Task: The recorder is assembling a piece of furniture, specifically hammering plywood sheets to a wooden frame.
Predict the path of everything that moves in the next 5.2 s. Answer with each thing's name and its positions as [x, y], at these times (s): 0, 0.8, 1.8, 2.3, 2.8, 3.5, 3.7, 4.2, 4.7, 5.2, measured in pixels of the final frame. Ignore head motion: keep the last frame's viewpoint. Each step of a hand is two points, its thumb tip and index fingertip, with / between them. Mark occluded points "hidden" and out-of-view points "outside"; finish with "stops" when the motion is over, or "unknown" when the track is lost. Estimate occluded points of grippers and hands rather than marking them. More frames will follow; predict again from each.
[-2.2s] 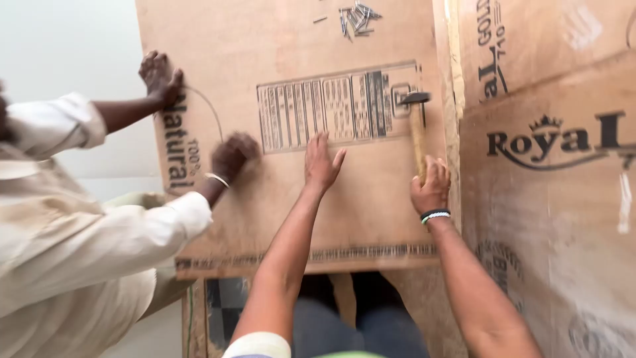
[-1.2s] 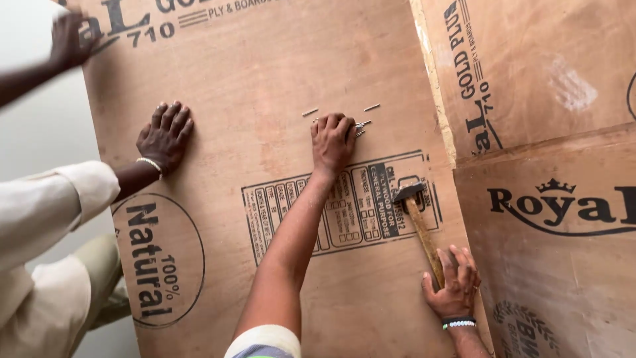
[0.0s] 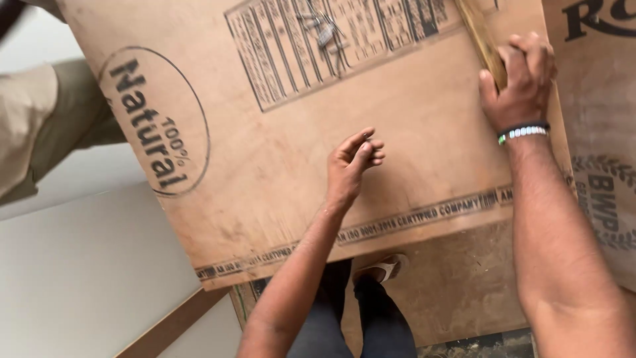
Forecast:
wooden-handled hammer: [479, 35] [502, 357] [489, 322] [530, 315] [549, 301] [593, 300] [554, 286] [576, 300] [565, 290] [576, 287]
steel nail: [374, 149] [572, 219] [564, 227] [566, 232] [566, 231] [562, 229] [556, 229] [559, 227] stops
left hand: [365, 145]/[369, 132] [551, 210]/[555, 205] [548, 217]/[547, 211] [551, 221]/[549, 214] [550, 220]/[548, 212] [546, 219]/[545, 212] [544, 217]/[541, 210] [539, 219]/[539, 214] [526, 221]/[513, 169] [525, 223]/[511, 169]
right hand: [488, 80]/[500, 61] outside [478, 355]/[472, 345] outside/[507, 342] [532, 350]/[533, 327] [566, 356]/[568, 335] [549, 338]/[550, 320] [554, 348]/[557, 330] [553, 343]/[555, 329] [555, 338]/[554, 331]

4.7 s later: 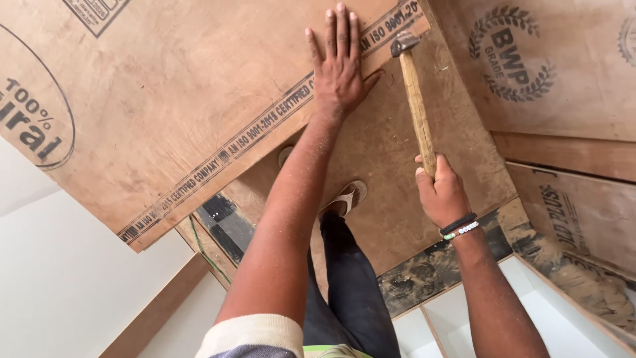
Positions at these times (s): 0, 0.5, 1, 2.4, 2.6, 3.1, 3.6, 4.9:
wooden-handled hammer: [418, 114] [430, 109] [435, 98] [446, 88] [452, 121] [413, 120] [419, 128] [359, 213]
left hand: [385, 69]/[349, 14] [384, 72]/[349, 16] [383, 74]/[349, 16] [384, 72]/[348, 16] [383, 74]/[348, 16] [382, 73]/[348, 11] [384, 78]/[350, 17] outside
right hand: [421, 169]/[422, 157] [425, 166]/[426, 161] [424, 157]/[423, 152] [420, 160]/[419, 158] [414, 159]/[411, 156] [415, 157]/[409, 157] [404, 168]/[402, 167] [344, 247]/[343, 242]

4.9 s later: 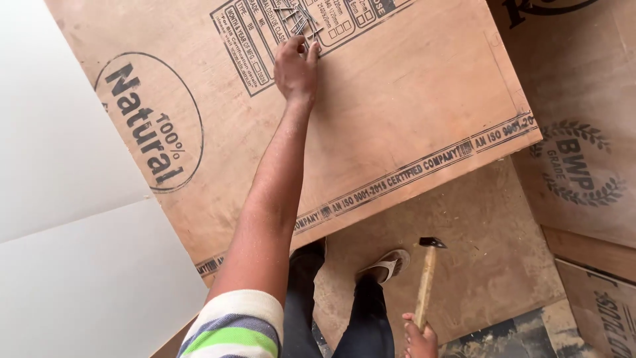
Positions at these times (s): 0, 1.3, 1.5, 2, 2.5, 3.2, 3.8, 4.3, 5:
wooden-handled hammer: [425, 288] [436, 352] [438, 351] [426, 331] [425, 327] [433, 255] [436, 255] [448, 259] [465, 246]
left hand: [313, 44]/[301, 41] [412, 198]/[415, 193] [413, 187]/[417, 181] [418, 189]/[419, 186] [419, 191]/[420, 188] [416, 192]/[416, 187] [415, 194]/[418, 191] [413, 208]/[394, 158] [411, 203]/[397, 157]
right hand: [407, 323]/[405, 317] outside outside outside/[411, 351] [414, 357]/[411, 348] [428, 294]/[430, 279] [434, 297]/[435, 285] [433, 305]/[434, 304] [438, 288]/[437, 290]

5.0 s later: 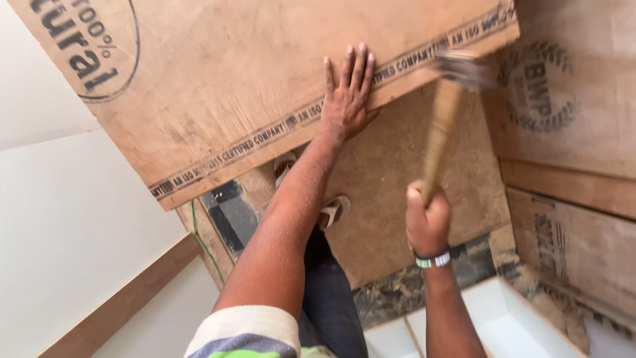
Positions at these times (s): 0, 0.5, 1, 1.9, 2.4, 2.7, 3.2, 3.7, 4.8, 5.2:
wooden-handled hammer: [437, 144] [470, 157] [483, 205] [507, 200] [464, 184] [496, 157] [533, 187] [473, 185] outside outside
left hand: [385, 112]/[372, 56] [385, 110]/[371, 56] [383, 111]/[369, 57] [383, 113]/[370, 56] [381, 121]/[370, 55] [381, 119]/[373, 52] [380, 121]/[366, 54] [383, 124]/[368, 56] [387, 104]/[366, 53] [343, 25]/[333, 8]
right hand: [409, 189]/[407, 191] [408, 197]/[406, 191] [411, 203]/[410, 197] [422, 198]/[418, 202] [431, 199]/[431, 202] [438, 183]/[427, 191] [440, 195]/[433, 193] [426, 191]/[423, 190] [435, 44]/[458, 15] [435, 33]/[465, 9]

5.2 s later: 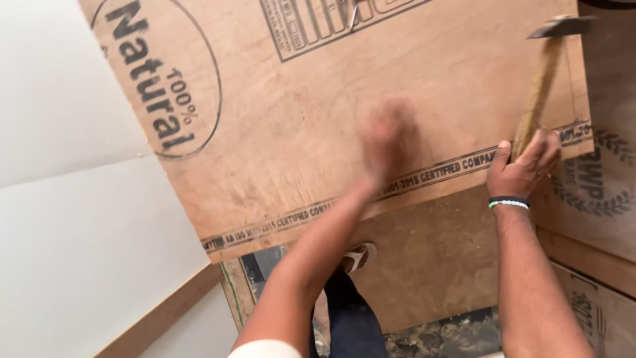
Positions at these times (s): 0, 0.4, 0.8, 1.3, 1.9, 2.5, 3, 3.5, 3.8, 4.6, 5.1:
wooden-handled hammer: [537, 94] [533, 106] [532, 97] [518, 122] [517, 192] [415, 276] [403, 270] [400, 269] [410, 274] [436, 274] [517, 332]
steel nail: hidden [357, 25] [345, 135] [356, 227] [353, 227] [352, 228] [356, 227] [354, 221] stops
left hand: [415, 128]/[408, 112] [354, 25]/[346, 25] [347, 142]/[344, 140] [355, 228]/[354, 223] [356, 227]/[355, 226] [356, 228]/[353, 224] [358, 227]/[353, 223] [358, 221]/[355, 217] [360, 224]/[355, 219] [352, 219]/[346, 212] outside/[212, 337]
right hand: [503, 140]/[538, 125] [500, 147]/[536, 130] [499, 144]/[538, 129] [505, 139]/[536, 124] [522, 151]/[521, 153] [426, 315]/[427, 304] [414, 307]/[419, 294] [412, 305]/[417, 291] [418, 315]/[423, 300] [442, 326]/[444, 311] [517, 356]/[519, 357]

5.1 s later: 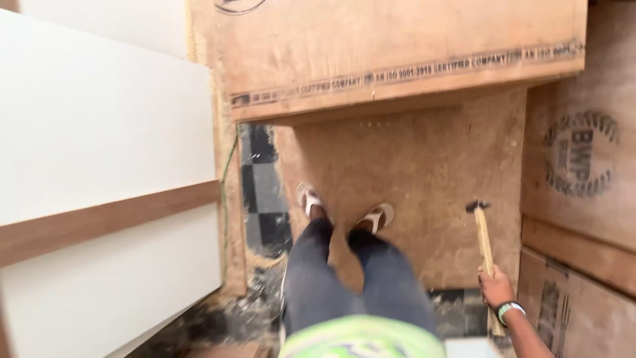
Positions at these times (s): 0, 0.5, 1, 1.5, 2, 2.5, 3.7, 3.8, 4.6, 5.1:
wooden-handled hammer: [485, 249] [461, 291] [400, 238] [381, 152] [381, 143] [390, 145] [423, 153] [380, 144] [404, 151] [381, 148]
left hand: [227, 195]/[219, 176] [225, 234]/[216, 232] [331, 79]/[308, 61] [341, 79]/[315, 59] [341, 77]/[313, 59] [338, 77]/[312, 58] [341, 76]/[314, 58] [341, 77]/[315, 59] [340, 75]/[313, 58] [333, 78]/[313, 58]
right hand: [481, 268]/[482, 273] [467, 323]/[470, 328] [384, 263]/[385, 257] [367, 179]/[374, 175] [372, 174]/[377, 169] [381, 174]/[384, 170] [380, 172]/[381, 170] [380, 174]/[381, 174] [383, 178]/[385, 178] [375, 174]/[376, 172]

